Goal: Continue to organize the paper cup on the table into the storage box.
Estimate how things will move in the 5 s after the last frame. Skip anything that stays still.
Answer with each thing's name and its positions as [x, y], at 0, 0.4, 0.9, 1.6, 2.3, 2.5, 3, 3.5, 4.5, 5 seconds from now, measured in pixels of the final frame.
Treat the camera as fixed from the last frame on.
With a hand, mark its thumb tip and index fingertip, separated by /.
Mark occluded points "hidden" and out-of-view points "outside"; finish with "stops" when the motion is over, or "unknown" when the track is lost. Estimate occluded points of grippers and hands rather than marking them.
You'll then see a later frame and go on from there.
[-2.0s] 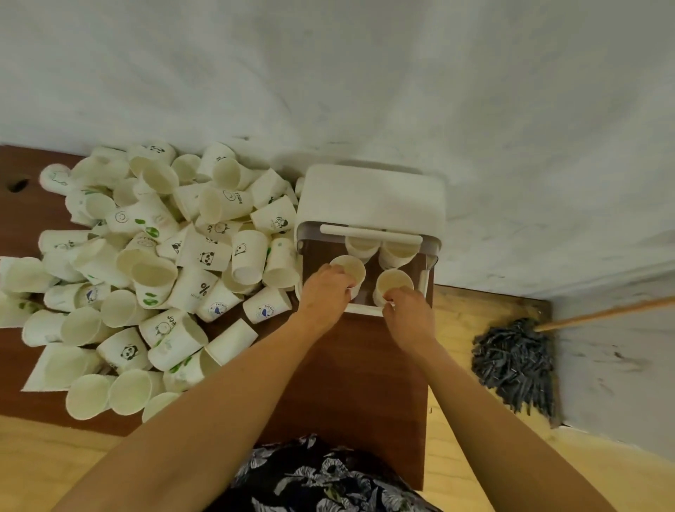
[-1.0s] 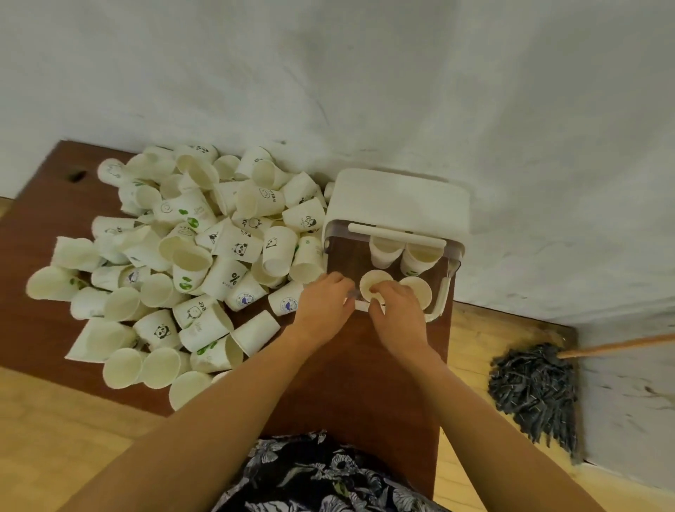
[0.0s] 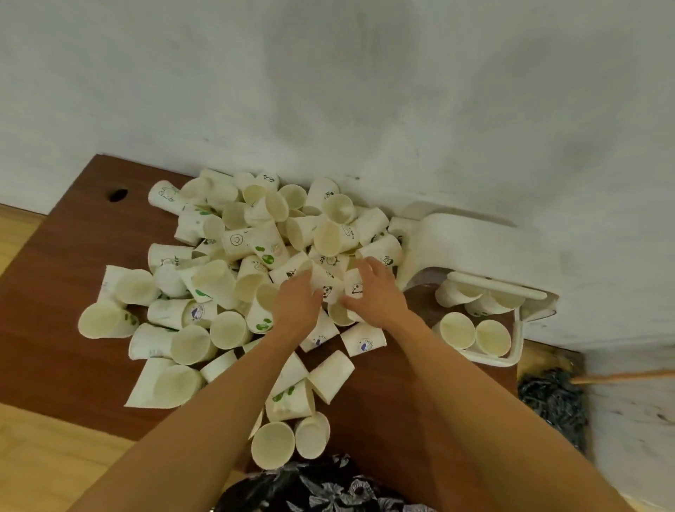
panda print paper cup: [326, 283] [325, 285] [365, 280] [455, 308] [455, 326] stops
paper cup with black print: [355, 284] [353, 296] [394, 315] [521, 331] [494, 335] stops
white paper cup: [341, 312] [341, 312] [341, 312] [341, 312] [341, 312] [341, 312] [341, 312] [346, 306] [425, 308] [463, 314]
paper cup with green print: [385, 298] [385, 298] [385, 298] [385, 298] [385, 298] [385, 298] [385, 298] [381, 292] [485, 321] [526, 333]
left hand: [320, 286]/[310, 274] [318, 282]/[312, 289] [377, 295]/[373, 296] [480, 333]/[481, 324] [478, 338]/[473, 332] [447, 326]/[445, 322] [347, 326]/[346, 313] [346, 321]/[348, 306] [431, 324]/[431, 320] [478, 334]/[479, 328]
right hand: [341, 297]/[356, 260] [345, 293]/[358, 273] [399, 323]/[401, 323] [533, 355]/[526, 347] [512, 349]/[503, 335] [474, 336]/[466, 323] [385, 327]/[386, 322] [378, 302]/[378, 309] [487, 339]/[485, 335] [530, 350]/[520, 343]

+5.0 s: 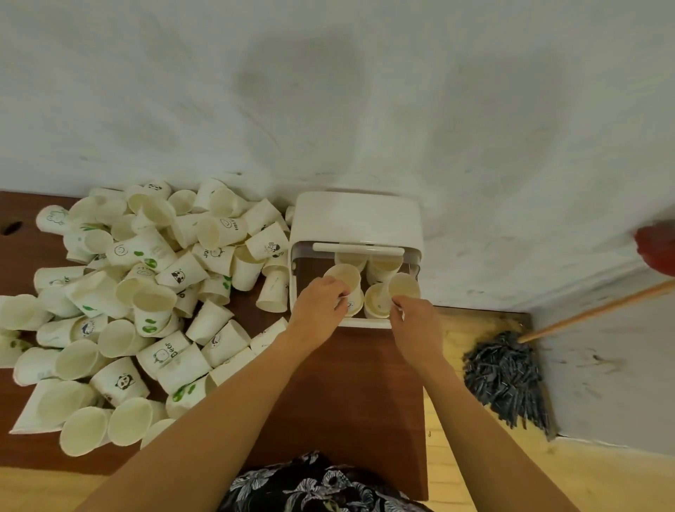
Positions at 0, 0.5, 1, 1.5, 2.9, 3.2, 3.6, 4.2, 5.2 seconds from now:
white paper cup: [343, 283] [346, 295] [351, 299] [351, 299] [351, 299] [351, 299] hidden hidden hidden
paper cup with green print: [400, 290] [381, 299] [379, 301] [379, 301] [379, 301] [379, 301] hidden hidden hidden
paper cup with blue logo: [226, 343] [226, 343] [226, 343] [233, 341] [325, 291] [349, 283] [351, 292] stops
paper cup with blue logo: [270, 337] [270, 337] [269, 338] [268, 339] [400, 291] [399, 288] [386, 296] [377, 301] [377, 301]
paper cup with green print: [184, 369] [184, 369] [184, 369] [184, 369] [184, 369] [184, 369] [184, 369] [184, 369] [197, 398]
white paper cup: [233, 366] [233, 366] [233, 366] [233, 366] [233, 366] [233, 366] [233, 366] [233, 366] [225, 384]
left hand: [344, 297]/[347, 292] [349, 304]/[352, 301] [291, 315]/[293, 311] [225, 348]/[235, 323] [321, 314]/[323, 310] [347, 301]/[349, 299] [354, 303]/[354, 305] [316, 324]/[317, 320] [189, 380]/[208, 344]
right hand: [396, 304]/[391, 300] [385, 308]/[379, 306] [325, 306]/[321, 302] [281, 341]/[292, 324] [399, 314]/[399, 306] [403, 308]/[400, 305] [397, 312]/[392, 305] [354, 325]/[348, 322] [240, 390]/[227, 360]

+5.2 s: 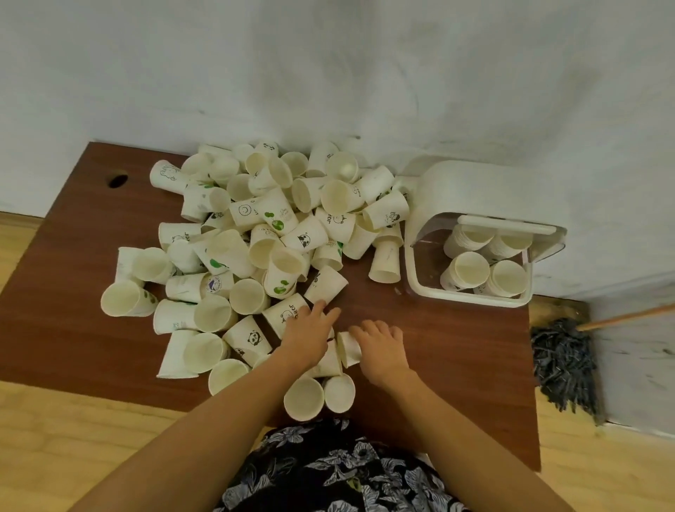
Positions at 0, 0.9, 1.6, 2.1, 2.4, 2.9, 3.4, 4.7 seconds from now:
paper cup with green print: [327, 359] [362, 305] [481, 253] [481, 262] [472, 266] [463, 267] stops
white paper cup: [350, 348] [396, 316] [551, 270] [530, 270] [518, 272] [507, 275] stops
green leaf paper cup: [327, 355] [327, 355] [327, 355] [327, 355] [327, 355] [327, 355] [327, 355] [331, 334]
paper cup with percent print: [326, 286] [326, 286] [326, 286] [326, 286] [326, 286] [326, 286] [326, 286] [357, 306]
left hand: [319, 341]/[334, 308] [360, 301]/[357, 296] [485, 272]/[482, 268] [487, 275]/[482, 275] [487, 275]/[476, 278] [473, 278]/[463, 279] [427, 299]/[423, 300] [332, 319]/[329, 321]
right hand: [367, 355]/[350, 326] [399, 325]/[399, 320] [553, 292]/[545, 284] [537, 287]/[528, 282] [524, 286]/[514, 286] [512, 290]/[499, 290] [452, 298]/[444, 294] [359, 292]/[353, 286]

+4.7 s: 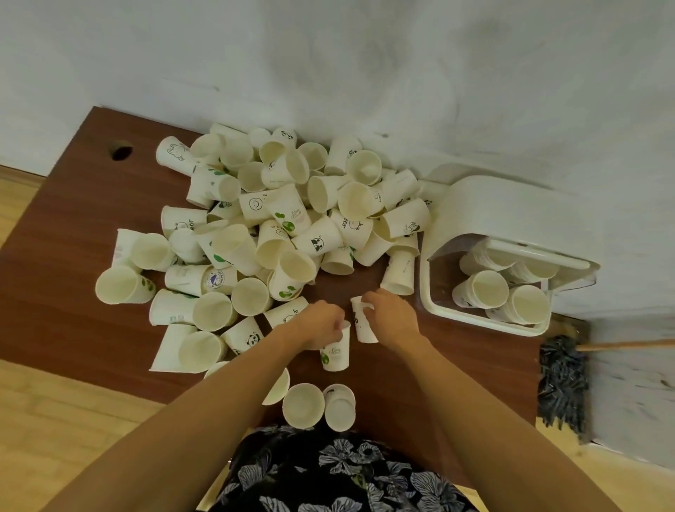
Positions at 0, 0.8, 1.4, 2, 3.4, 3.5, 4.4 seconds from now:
green leaf paper cup: [335, 347] [461, 307] [514, 284] [488, 292] stops
paper cup with percent print: [365, 319] [502, 310] [564, 300] [537, 307] [528, 308] stops
white paper cup: [304, 405] hidden hidden hidden [311, 421] [310, 422] [342, 380]
white paper cup: [340, 408] [340, 408] hidden hidden [339, 404] [343, 397] [389, 392]
left hand: [338, 330]/[334, 332] [463, 313]/[464, 308] [518, 306]/[519, 303] [500, 306]/[494, 315] [325, 435]/[327, 392] [320, 439]/[326, 391] [353, 383]/[352, 354]
right hand: [369, 304]/[363, 297] [510, 334]/[507, 327] [578, 326]/[567, 316] [552, 326]/[534, 321] [335, 428]/[336, 382] [340, 420]/[345, 378] [382, 410]/[404, 364]

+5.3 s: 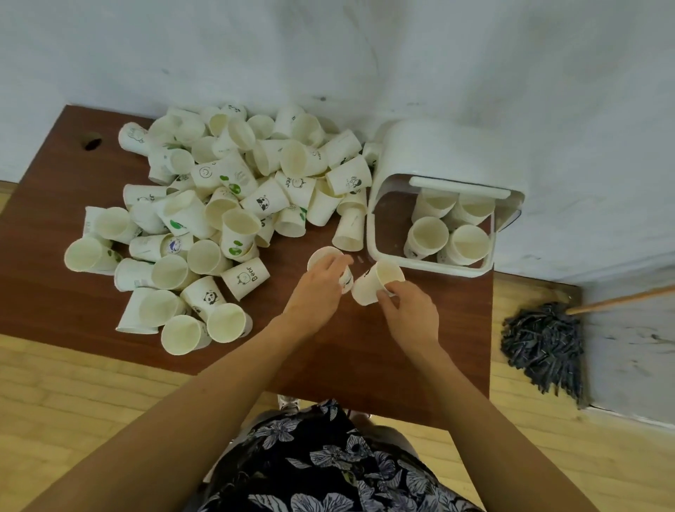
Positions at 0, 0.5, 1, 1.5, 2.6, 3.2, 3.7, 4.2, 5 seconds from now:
white paper cup: [330, 268] [423, 222] [437, 219] [432, 234] stops
white paper cup: [378, 282] [496, 227] [494, 236] [474, 242] [466, 245] stops
white paper cup: [184, 335] [184, 335] [184, 335] [184, 335] [184, 335] [194, 337] [203, 339] [290, 277] [429, 220]
white paper cup: [229, 323] [229, 323] [229, 323] [229, 323] [229, 323] [234, 321] [257, 307] [336, 273] [497, 230]
left hand: [338, 282]/[352, 260] [433, 239]/[438, 234] [441, 239]/[447, 233] [447, 241]/[441, 242] [296, 291]/[295, 284] [193, 331]/[201, 320] [202, 322]/[215, 311] [282, 274]/[286, 272] [440, 238]/[441, 235]
right hand: [381, 292]/[385, 286] [492, 246]/[488, 243] [500, 253]/[491, 247] [488, 251]/[478, 250] [319, 297]/[321, 285] [240, 341]/[234, 327] [253, 320]/[254, 318] [332, 289]/[335, 280] [498, 251]/[493, 245]

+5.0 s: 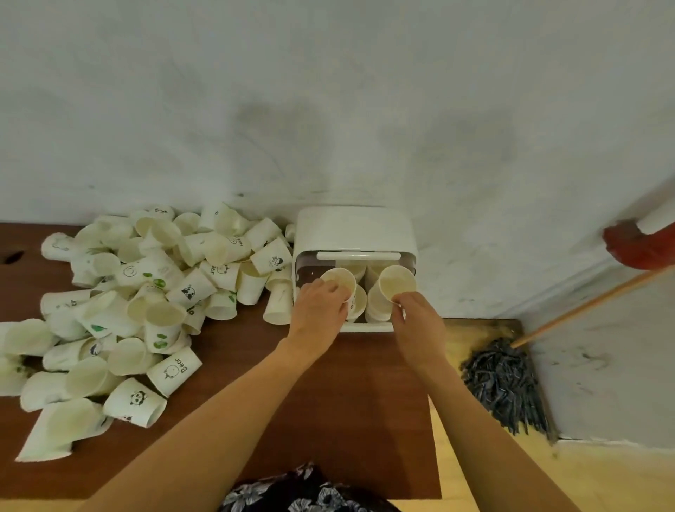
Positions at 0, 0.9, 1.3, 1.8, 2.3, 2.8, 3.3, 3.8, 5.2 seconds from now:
white paper cup: [337, 287] [350, 295] [353, 300] [353, 300] [353, 300] [353, 300] [353, 300] [353, 300] hidden
white paper cup: [394, 287] [385, 296] [381, 298] [381, 298] [381, 298] [381, 298] [381, 298] [381, 298] hidden
green leaf paper cup: [163, 326] [163, 326] [163, 326] [169, 322] [175, 318] [213, 302] [306, 280] [349, 282] [349, 297]
white paper cup: [278, 303] [278, 303] [278, 303] [278, 303] [277, 301] [275, 300] [368, 295] [395, 283] [382, 295]
deer print paper cup: [174, 371] [174, 371] [174, 371] [174, 371] [192, 383] [219, 396] stops
left hand: [345, 302]/[346, 299] [365, 299]/[361, 299] [293, 312]/[292, 313] [177, 322]/[184, 310] [172, 300]/[176, 300] [208, 296]/[214, 289] [307, 294]/[310, 291] [354, 295]/[355, 292] [264, 363]/[265, 356]
right hand: [397, 306]/[394, 301] [389, 303]/[384, 299] [332, 312]/[327, 306] [270, 322]/[270, 311] [262, 313]/[267, 302] [276, 301]/[280, 291] [363, 307]/[364, 299] [396, 300]/[394, 294] [295, 389]/[286, 367]

